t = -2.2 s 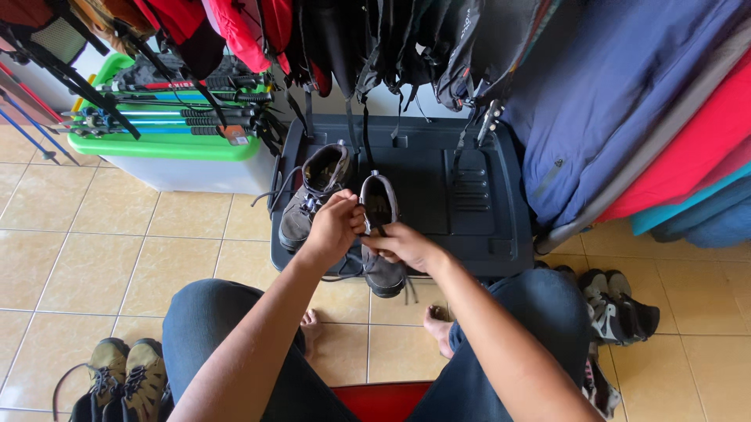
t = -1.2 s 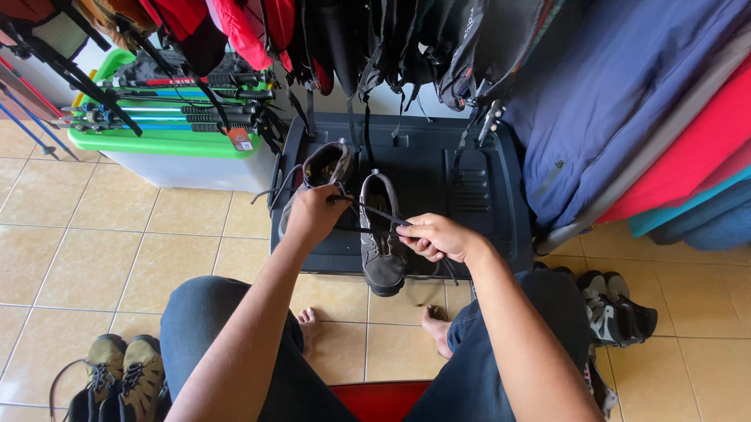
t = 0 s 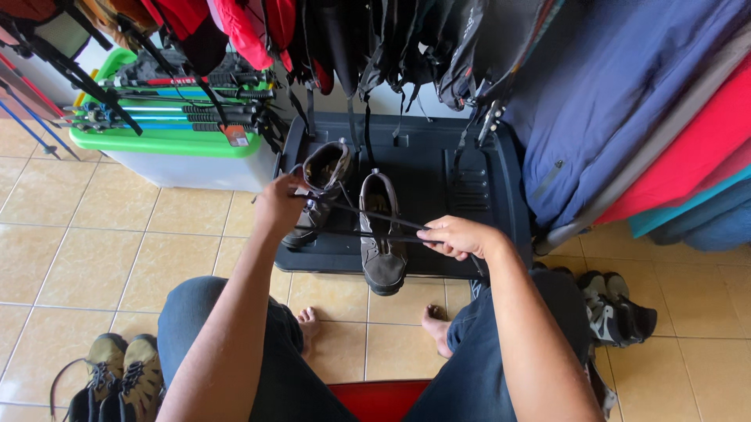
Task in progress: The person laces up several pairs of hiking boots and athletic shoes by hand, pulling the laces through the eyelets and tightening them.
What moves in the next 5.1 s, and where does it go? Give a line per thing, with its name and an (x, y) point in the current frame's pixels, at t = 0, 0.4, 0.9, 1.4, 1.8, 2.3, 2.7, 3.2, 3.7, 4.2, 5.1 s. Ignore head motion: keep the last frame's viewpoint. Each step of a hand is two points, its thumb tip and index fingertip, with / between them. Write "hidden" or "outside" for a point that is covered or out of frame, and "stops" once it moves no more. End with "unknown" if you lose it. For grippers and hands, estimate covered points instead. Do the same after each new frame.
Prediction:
left hand: (306, 199)/(309, 188) (383, 256)/(385, 211) (362, 202)/(360, 191) (359, 208)/(363, 195) (370, 213)/(372, 207) (380, 203)/(379, 189) (385, 217)/(384, 214) (389, 259)/(395, 253) (384, 266)/(393, 262) (382, 267)/(388, 262) (380, 214)/(380, 207)
right hand: (419, 235)/(429, 247) (397, 234)/(413, 260) (370, 255)/(371, 239) (355, 244)/(364, 244) (394, 225)/(399, 229) (437, 185)/(435, 216) (437, 202)/(444, 209) (410, 192)/(420, 189) (381, 208)/(376, 196) (374, 210)/(375, 195) (398, 198)/(398, 197)

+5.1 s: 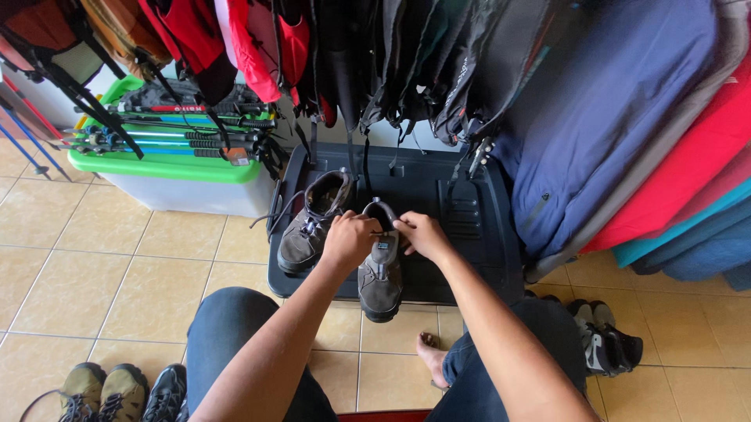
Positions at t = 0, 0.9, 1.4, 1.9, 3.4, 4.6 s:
grey hiking boot with dark laces: (380, 263) (369, 260) (368, 261) (377, 258) (503, 227) (485, 232)
grey hiking boot with dark laces: (313, 223) (313, 223) (313, 223) (313, 223) (313, 223) (390, 263)
left hand: (378, 239)/(378, 233) (379, 245)/(370, 203) (366, 263)/(355, 207) (371, 298)/(369, 231) (379, 276)/(385, 269) (373, 252)/(371, 253)
right hand: (395, 225)/(396, 224) (385, 241)/(385, 233) (384, 216)/(369, 200) (398, 247)/(387, 224) (458, 217)/(482, 198) (383, 264)/(390, 265)

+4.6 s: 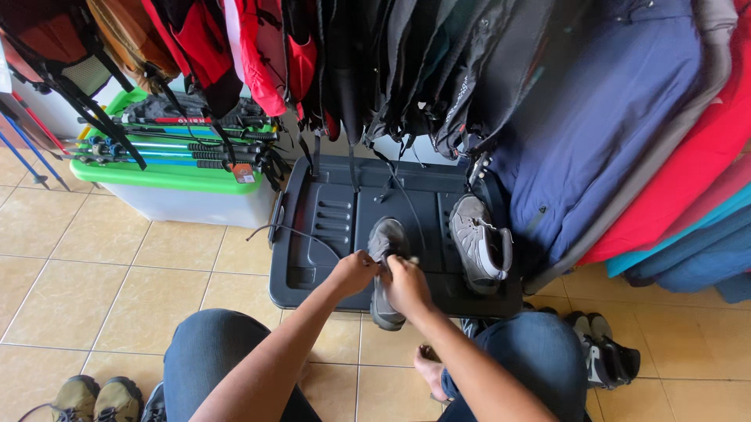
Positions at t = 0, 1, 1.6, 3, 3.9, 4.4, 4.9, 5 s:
grey hiking boot with dark laces: (388, 272) (393, 271) (378, 293) (380, 276) stops
left hand: (372, 261)/(370, 262) (361, 257)/(378, 225) (384, 280)/(371, 254) (366, 258)/(360, 256) (381, 252)/(378, 245) (365, 300)/(352, 305) (339, 238)/(335, 235) (333, 231)/(332, 228)
right hand: (382, 273)/(388, 273) (417, 251)/(401, 253) (393, 244)/(380, 241) (370, 270)/(375, 272) (374, 262)/(385, 268) stops

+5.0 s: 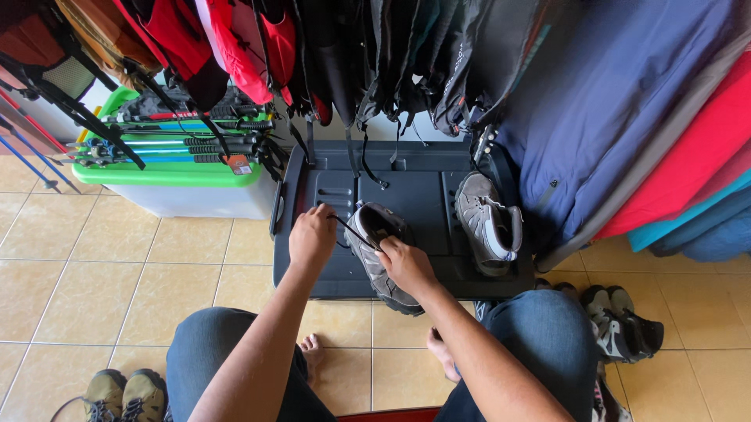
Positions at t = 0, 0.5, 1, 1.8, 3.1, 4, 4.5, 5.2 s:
left hand: (333, 220)/(332, 217) (332, 213)/(332, 211) (365, 241)/(377, 225) (380, 235)/(368, 239) stops
right hand: (378, 253)/(386, 256) (380, 252)/(386, 257) (376, 256)/(384, 257) (398, 273)/(403, 277) (374, 266)/(379, 270) (368, 258)/(377, 261) (379, 269)/(388, 275) (379, 276)/(385, 285)

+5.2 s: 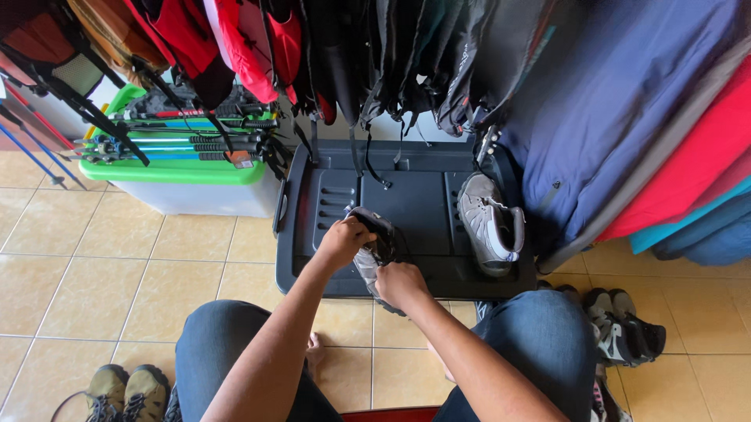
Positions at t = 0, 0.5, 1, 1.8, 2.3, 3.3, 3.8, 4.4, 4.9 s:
left hand: (377, 236)/(367, 238) (377, 237)/(367, 241) (375, 236)/(366, 239) (374, 235)/(366, 238) (372, 237)/(368, 239) (372, 241)/(370, 236) (373, 247)/(371, 235) (366, 245)/(372, 229) (363, 247)/(357, 250)
right hand: (381, 275)/(388, 285) (368, 261)/(376, 262) (370, 264)/(382, 264) (369, 269)/(381, 268) (369, 256)/(375, 263) (368, 255)/(372, 262) (369, 253)/(375, 259) (369, 249)/(378, 246) (370, 248)/(372, 254)

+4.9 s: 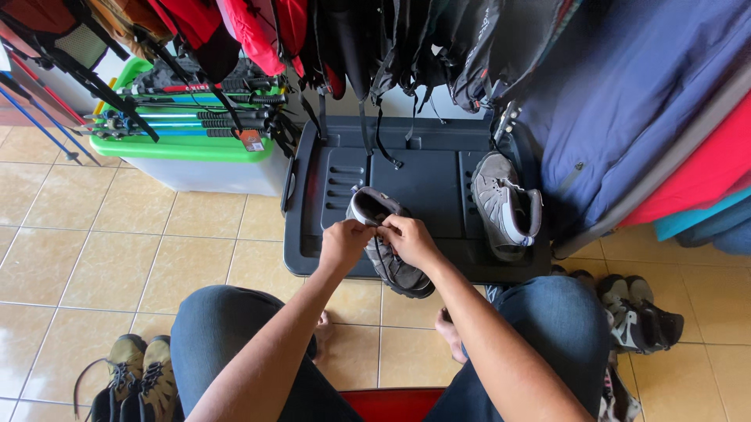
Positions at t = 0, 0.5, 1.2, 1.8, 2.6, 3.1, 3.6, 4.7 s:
left hand: (372, 229)/(366, 232) (372, 227)/(365, 229) (372, 226)/(368, 228) (376, 230)/(370, 230) (380, 232)/(373, 232) (381, 232)/(376, 232) (379, 238)/(373, 235) (380, 250)/(370, 250)
right hand: (379, 230)/(381, 236) (379, 230)/(382, 240) (381, 226)/(382, 238) (381, 227)/(382, 239) (384, 223)/(387, 239) (383, 222)/(384, 222) (381, 222)/(385, 225) (386, 221)/(391, 222)

